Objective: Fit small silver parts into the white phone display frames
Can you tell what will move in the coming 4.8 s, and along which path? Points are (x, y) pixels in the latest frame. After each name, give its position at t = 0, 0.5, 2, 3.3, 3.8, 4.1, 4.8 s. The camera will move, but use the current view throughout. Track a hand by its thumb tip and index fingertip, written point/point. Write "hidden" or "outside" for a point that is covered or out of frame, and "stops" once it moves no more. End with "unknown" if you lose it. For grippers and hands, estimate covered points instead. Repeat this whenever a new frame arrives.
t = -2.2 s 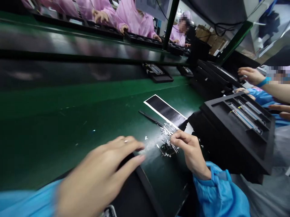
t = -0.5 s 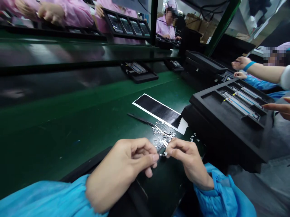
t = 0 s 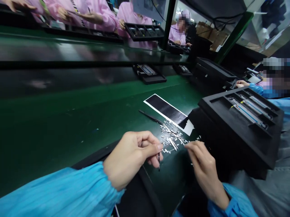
small silver part: (159, 160) (117, 160) outside outside outside (81, 216) (84, 215)
left hand: (171, 148)/(163, 153) (111, 173)/(111, 182) outside outside outside outside outside
right hand: (191, 151)/(183, 149) (102, 197)/(91, 216) outside outside outside outside outside

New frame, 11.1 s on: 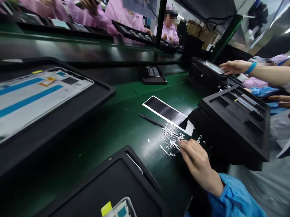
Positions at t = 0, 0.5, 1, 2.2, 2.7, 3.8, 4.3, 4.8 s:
small silver part: hidden hidden hidden (179, 150) (177, 145) (164, 171) (130, 193) outside
right hand: (183, 150)/(177, 148) (175, 150)/(173, 151) (173, 146)/(175, 151) (179, 141)/(179, 145) (180, 143)/(178, 149) (199, 145)/(200, 153) (133, 198)/(131, 208) (128, 209)/(113, 207)

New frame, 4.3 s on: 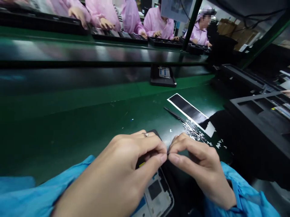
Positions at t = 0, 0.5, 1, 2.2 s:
small silver part: (168, 154) (136, 173) (136, 172) (140, 171)
left hand: (164, 153)/(159, 165) (127, 174)/(133, 174) (128, 166)/(135, 181) (126, 166)/(135, 183)
right hand: (170, 157)/(168, 164) (161, 168)/(152, 162) (156, 191)/(150, 190) (151, 193)/(147, 190)

